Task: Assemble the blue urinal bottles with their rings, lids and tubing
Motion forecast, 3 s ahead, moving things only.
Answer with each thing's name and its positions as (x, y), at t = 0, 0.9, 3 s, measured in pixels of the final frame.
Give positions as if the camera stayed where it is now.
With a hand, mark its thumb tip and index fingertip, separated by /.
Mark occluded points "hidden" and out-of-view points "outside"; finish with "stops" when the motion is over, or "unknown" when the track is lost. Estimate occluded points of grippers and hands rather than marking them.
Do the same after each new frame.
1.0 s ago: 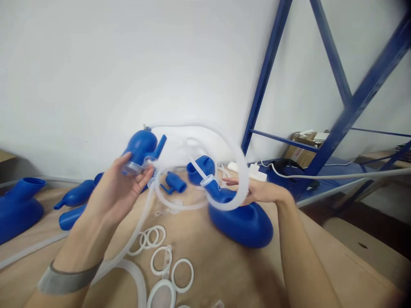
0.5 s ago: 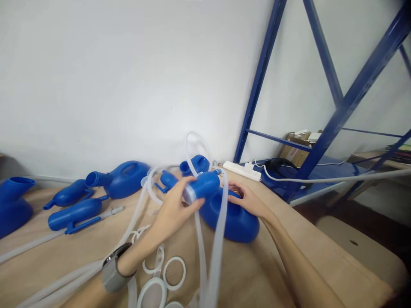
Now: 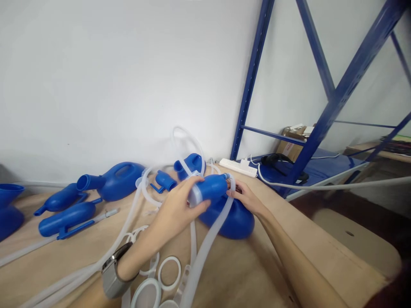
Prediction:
long translucent tube: (212, 235) (274, 252) hidden

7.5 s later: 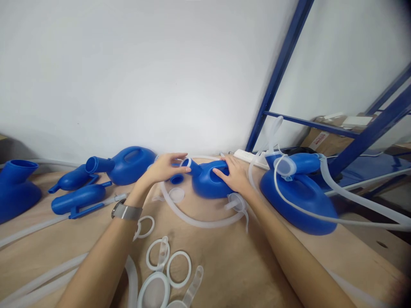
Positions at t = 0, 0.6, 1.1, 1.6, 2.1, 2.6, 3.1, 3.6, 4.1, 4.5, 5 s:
blue receiver cup with handle: (177, 176) (177, 176) (177, 176) (177, 176) (177, 176) (177, 176) (177, 176) (177, 176) (177, 176) (177, 176) (171, 168)
small white ring: (186, 163) (188, 168) (188, 168) (188, 170) (189, 170) (189, 169) (190, 168) (188, 172) (189, 172) (192, 156) (192, 156)
left hand: (193, 170)/(189, 155) (188, 175)/(193, 162) (190, 174)/(193, 162) (186, 174)/(196, 165) (185, 176)/(195, 165) (191, 177)/(193, 167) (194, 172)/(191, 162) (189, 148)/(203, 166) (185, 153)/(203, 161) (183, 158)/(187, 159) (181, 178)/(179, 168)
right hand: (213, 168)/(218, 160) (216, 167)/(218, 162) (217, 165)/(218, 162) (219, 164)/(219, 162) (219, 165)/(219, 163) (219, 165)/(219, 163) (219, 165)/(219, 163) (217, 166)/(217, 165) (217, 165)/(216, 165) (216, 166)/(218, 164) (222, 160)/(224, 158)

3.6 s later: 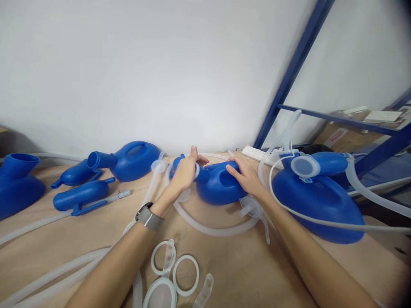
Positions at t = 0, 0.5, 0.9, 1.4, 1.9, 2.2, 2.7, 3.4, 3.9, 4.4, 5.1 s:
blue urinal bottle: (220, 184) (220, 185) (221, 183) (226, 174) (227, 176) (227, 166) stops
blue receiver cup with handle: (177, 167) (177, 167) (177, 167) (179, 166) (181, 152) (197, 173) (223, 166) (217, 181) (217, 179) stops
small white ring: (196, 170) (197, 171) (201, 153) stops
small white ring: (150, 227) (150, 227) (150, 227) (150, 227) (150, 227) (150, 227) (150, 227) (184, 178) (184, 177) (186, 174) (186, 173)
left hand: (197, 145)/(211, 164) (193, 150)/(212, 159) (189, 155)/(194, 156) (187, 176)/(185, 165) (169, 148)/(175, 143) (180, 154)/(189, 149) (147, 232)/(155, 219) (186, 188)/(184, 168) (187, 189)/(188, 165) (184, 184)/(189, 168) (189, 184)/(191, 159)
right hand: (226, 164)/(226, 164) (226, 164)/(225, 163) (225, 164)/(226, 162) (232, 158)/(233, 156) (226, 162)/(232, 141) (203, 193)/(204, 151) (226, 176)/(227, 152) (224, 191)/(217, 164) (225, 191)/(219, 163) (231, 183)/(219, 162) (226, 189)/(217, 160)

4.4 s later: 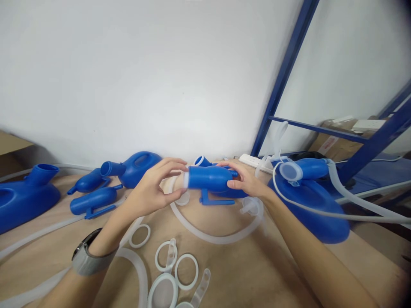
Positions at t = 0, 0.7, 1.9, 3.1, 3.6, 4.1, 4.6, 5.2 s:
small white ring: (186, 178) (186, 177) (178, 178) (191, 165) (189, 182) (183, 180) (186, 175) (189, 177)
translucent lid with strap: (182, 198) (182, 198) (182, 198) (182, 198) (183, 197) (177, 181) (182, 176) (184, 177)
left hand: (185, 187)/(188, 173) (188, 186)/(190, 166) (183, 175)/(188, 166) (191, 185)/(188, 160) (189, 197)/(189, 187) (178, 160)/(181, 166) (188, 170)/(178, 152) (188, 193)/(188, 157)
right hand: (224, 185)/(215, 169) (220, 191)/(213, 166) (216, 189)/(202, 174) (223, 173)/(212, 163) (217, 195)/(208, 167) (212, 196)/(204, 166) (216, 193)/(209, 160) (220, 197)/(210, 160)

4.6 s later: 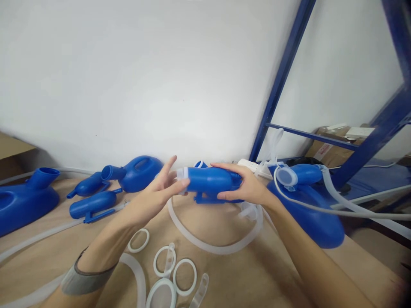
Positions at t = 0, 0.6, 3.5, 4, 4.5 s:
blue receiver cup with handle: (211, 181) (213, 184) (208, 205) (211, 203) (192, 195)
translucent lid with strap: (182, 180) (184, 181) (188, 205) (180, 197) (172, 190)
left hand: (188, 175)/(178, 157) (188, 196)/(188, 162) (193, 211)/(204, 178) (194, 213)/(207, 200) (189, 178)/(191, 187)
right hand: (214, 197)/(208, 165) (218, 201)/(209, 165) (208, 185)/(203, 196) unknown

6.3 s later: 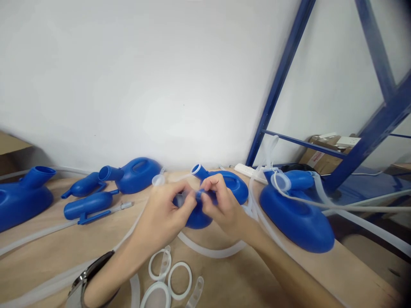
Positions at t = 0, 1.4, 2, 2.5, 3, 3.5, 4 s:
blue urinal bottle: (230, 186) (230, 186) (230, 186) (230, 186) (220, 189) (207, 196) (207, 197)
blue receiver cup with handle: (197, 211) (203, 204) (207, 202) (203, 203) (182, 218) stops
translucent lid with strap: (181, 200) hidden (193, 198) (190, 196) (171, 204) stops
translucent tube with cap: (136, 224) (136, 224) (133, 228) (141, 207) (150, 183) (145, 193) (147, 196)
left hand: (195, 193)/(193, 206) (199, 198)/(205, 198) (170, 207)/(162, 198) (153, 192)/(156, 185) (165, 176)/(166, 170) (172, 181)/(178, 176) (179, 191)/(180, 178)
right hand: (201, 194)/(203, 192) (210, 195)/(212, 197) (204, 185)/(203, 194) (204, 186)/(203, 178) (220, 176)/(219, 172) (210, 181)/(208, 177) (210, 182)/(207, 178)

